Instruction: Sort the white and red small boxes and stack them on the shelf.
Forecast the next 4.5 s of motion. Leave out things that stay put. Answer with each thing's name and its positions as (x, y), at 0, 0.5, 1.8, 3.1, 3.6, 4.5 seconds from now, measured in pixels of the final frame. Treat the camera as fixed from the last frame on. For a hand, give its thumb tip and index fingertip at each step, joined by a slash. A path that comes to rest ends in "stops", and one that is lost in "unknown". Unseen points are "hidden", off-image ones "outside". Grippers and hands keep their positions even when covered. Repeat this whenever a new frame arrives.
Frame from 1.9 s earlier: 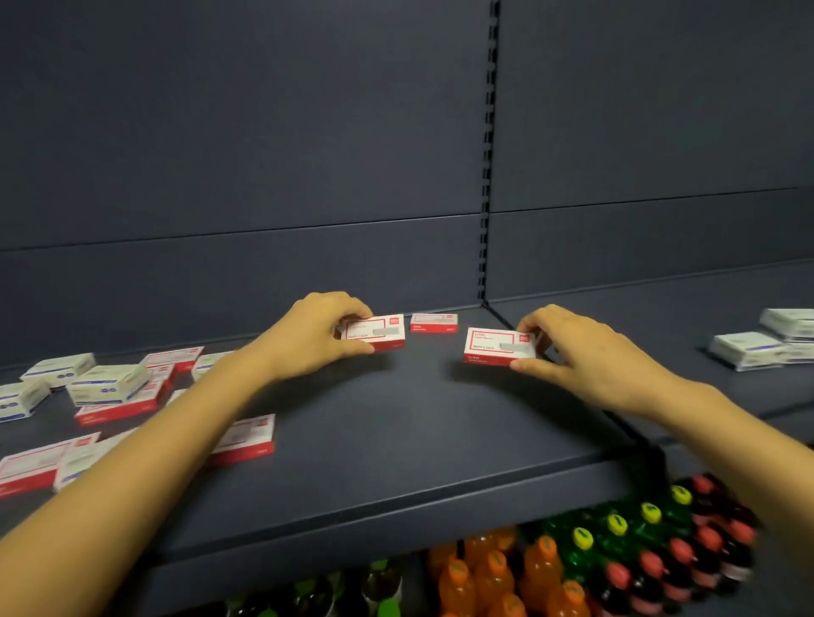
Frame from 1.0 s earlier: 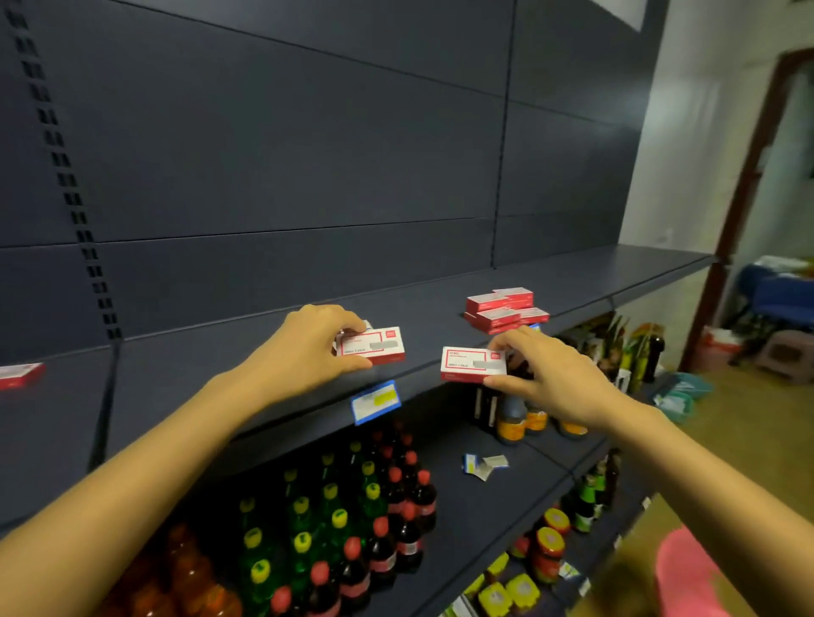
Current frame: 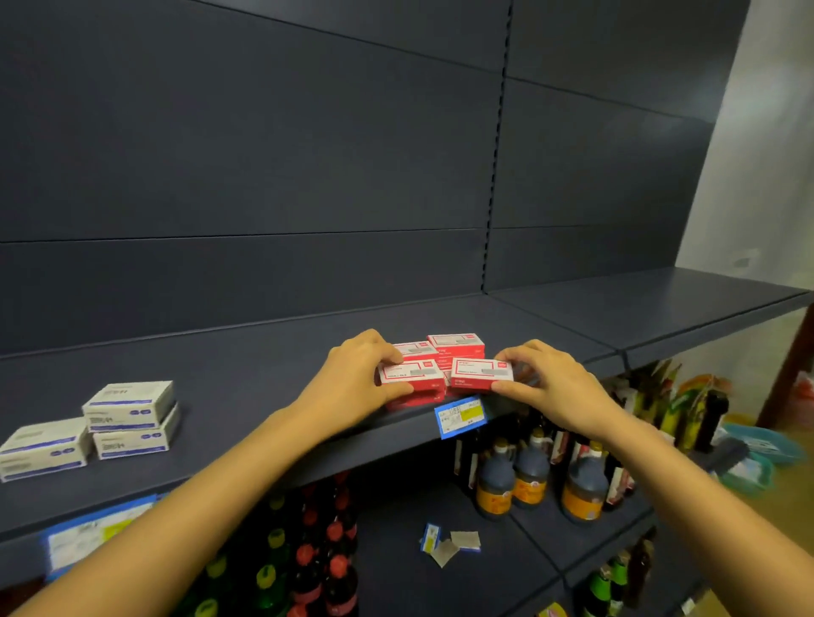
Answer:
red and white small box: hidden hidden hidden outside outside (59, 453)
red and white small box: outside outside outside outside outside (252, 484)
left hand: (416, 384)/(405, 353) (388, 374)/(369, 359) unknown
right hand: (487, 380)/(488, 359) (475, 360)/(474, 342) outside outside outside (255, 514)/(283, 446)

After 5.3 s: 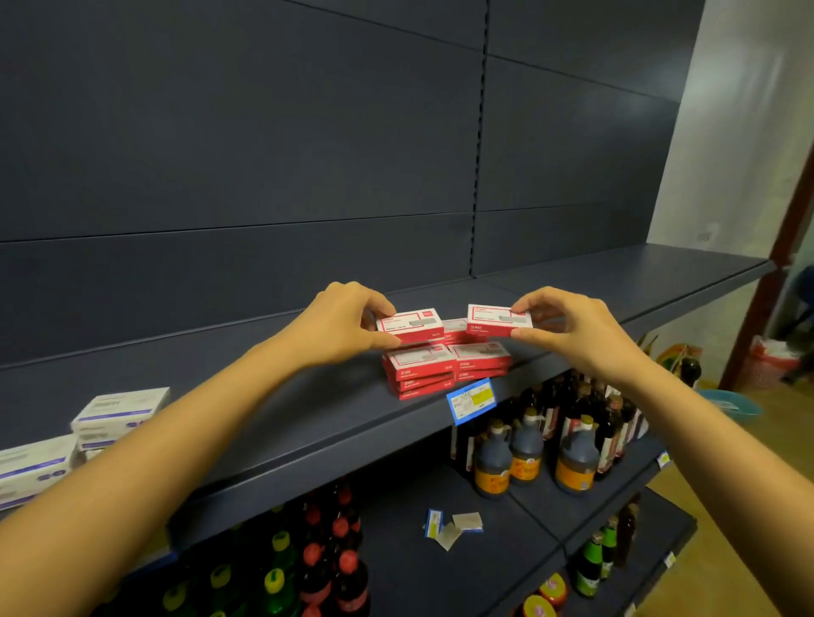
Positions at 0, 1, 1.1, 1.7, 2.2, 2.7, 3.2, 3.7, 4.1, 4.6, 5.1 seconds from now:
red and white small box: (499, 319) (465, 319) stops
white box with blue stripe: hidden hidden hidden hidden hidden hidden hidden hidden hidden outside (89, 498)
left hand: (403, 340)/(398, 313) (209, 348)/(171, 323) (93, 390)/(45, 364) unknown
right hand: (511, 330)/(512, 310) (331, 331)/(305, 304) (258, 361)/(229, 329) unknown

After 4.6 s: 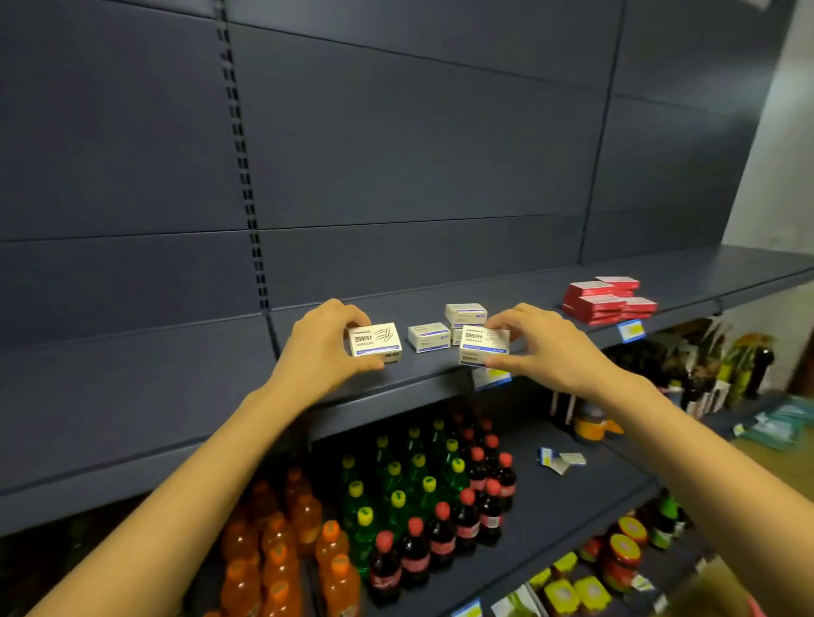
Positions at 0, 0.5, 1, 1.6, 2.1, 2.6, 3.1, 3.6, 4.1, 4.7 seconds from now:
white box with blue stripe: (374, 341) (434, 315) stops
white box with blue stripe: (483, 345) (523, 324) (502, 313) (504, 325) stops
red and white small box: outside outside outside outside outside outside outside outside outside (108, 379)
red and white small box: outside outside outside outside outside outside outside outside outside (275, 388)
left hand: (385, 359)/(371, 326) (447, 328)/(426, 304) (436, 320)/(420, 302) (310, 326)/(286, 321) outside outside outside outside outside (118, 393)/(138, 352)
right hand: (483, 358)/(480, 322) (523, 333)/(518, 306) (504, 322)/(497, 302) (405, 288)/(387, 279) (187, 377)/(168, 362) outside outside outside outside (271, 401)/(298, 367)

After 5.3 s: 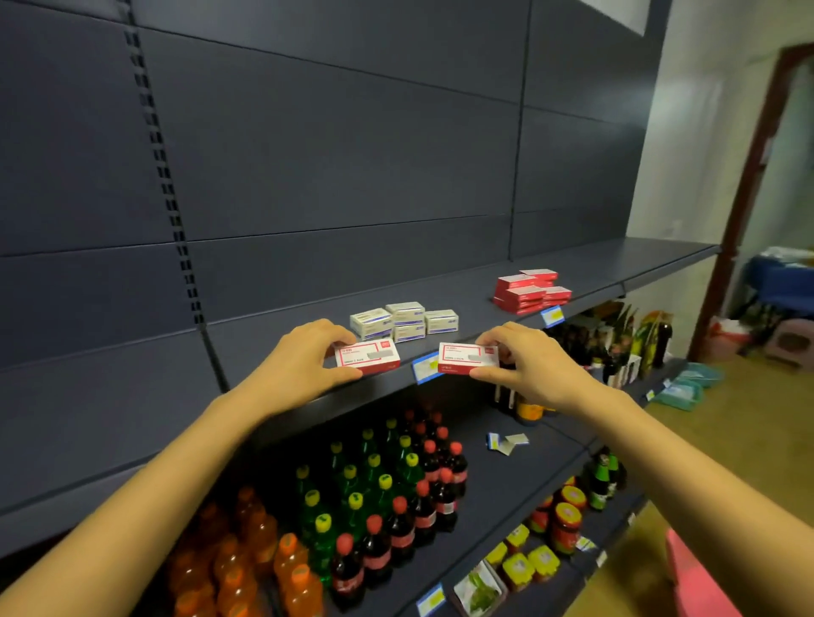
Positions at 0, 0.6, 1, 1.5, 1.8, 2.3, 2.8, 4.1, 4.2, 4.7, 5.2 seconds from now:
red and white small box: (368, 356) (502, 293) (522, 285) stops
red and white small box: (468, 359) (559, 300) (568, 284) (555, 281) hidden hidden hidden hidden hidden hidden hidden
white box with blue stripe: outside outside outside outside outside outside outside outside outside outside (126, 367)
left hand: (364, 365)/(360, 334) (500, 299)/(495, 282) (524, 290)/(511, 277) (517, 273)/(510, 272) (476, 275)/(464, 273) (342, 335)/(311, 330) outside outside outside outside outside
right hand: (469, 368)/(473, 339) (562, 305)/(560, 286) (571, 287)/(567, 273) (557, 281)/(552, 274) (532, 266)/(521, 260) (414, 303)/(395, 296) (177, 385)/(147, 375) outside outside outside (125, 385)/(143, 353)

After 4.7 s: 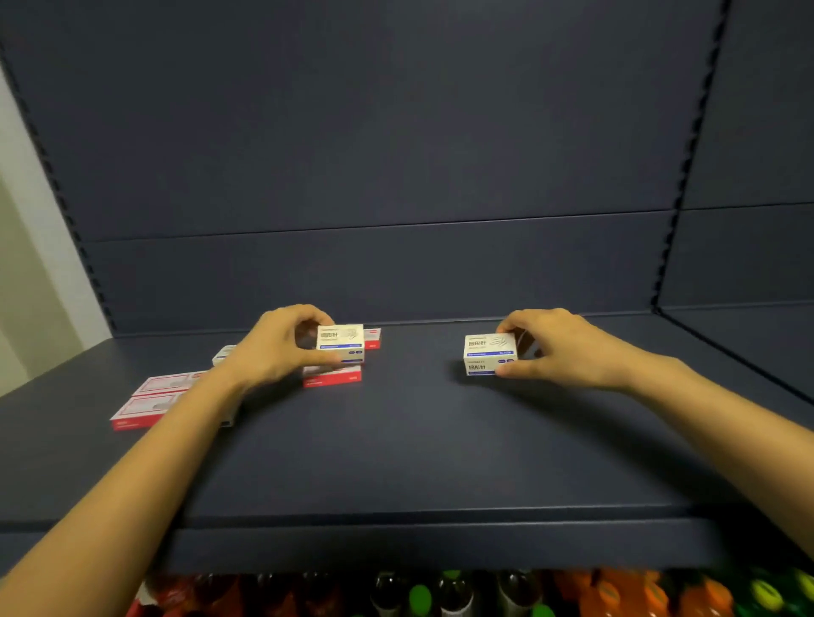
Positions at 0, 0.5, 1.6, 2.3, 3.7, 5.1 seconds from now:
white box with blue stripe: (340, 342) (616, 329) outside outside stops
white box with blue stripe: (490, 354) (812, 371) outside outside stops
white box with blue stripe: (225, 414) (225, 414) (225, 414) (225, 414) (225, 414) (154, 351)
left hand: (341, 357)/(335, 328) (620, 354)/(607, 314) outside outside (459, 599)/(387, 563) (158, 368)/(153, 333)
right hand: (491, 368)/(493, 339) outside/(809, 354) outside outside (550, 463)/(502, 421) (232, 371)/(249, 337)

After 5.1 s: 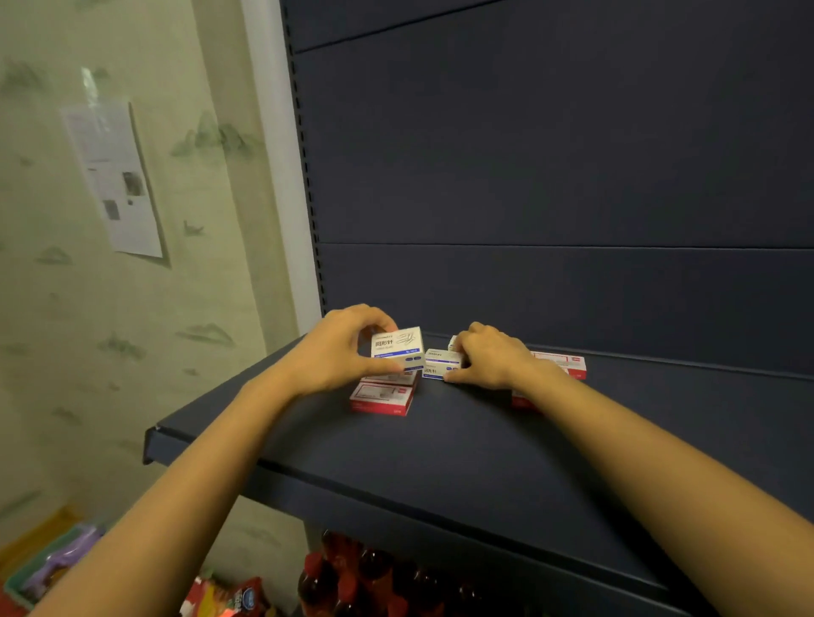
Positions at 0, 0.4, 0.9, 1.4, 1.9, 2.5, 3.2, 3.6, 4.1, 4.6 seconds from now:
white box with blue stripe: (397, 347) (420, 341) outside hidden hidden outside outside outside hidden hidden
white box with blue stripe: (441, 364) (484, 360) outside hidden hidden hidden hidden hidden hidden hidden
left hand: (404, 364)/(401, 331) (428, 357)/(424, 325) outside unknown
right hand: (440, 375)/(452, 344) (491, 375)/(507, 346) outside unknown

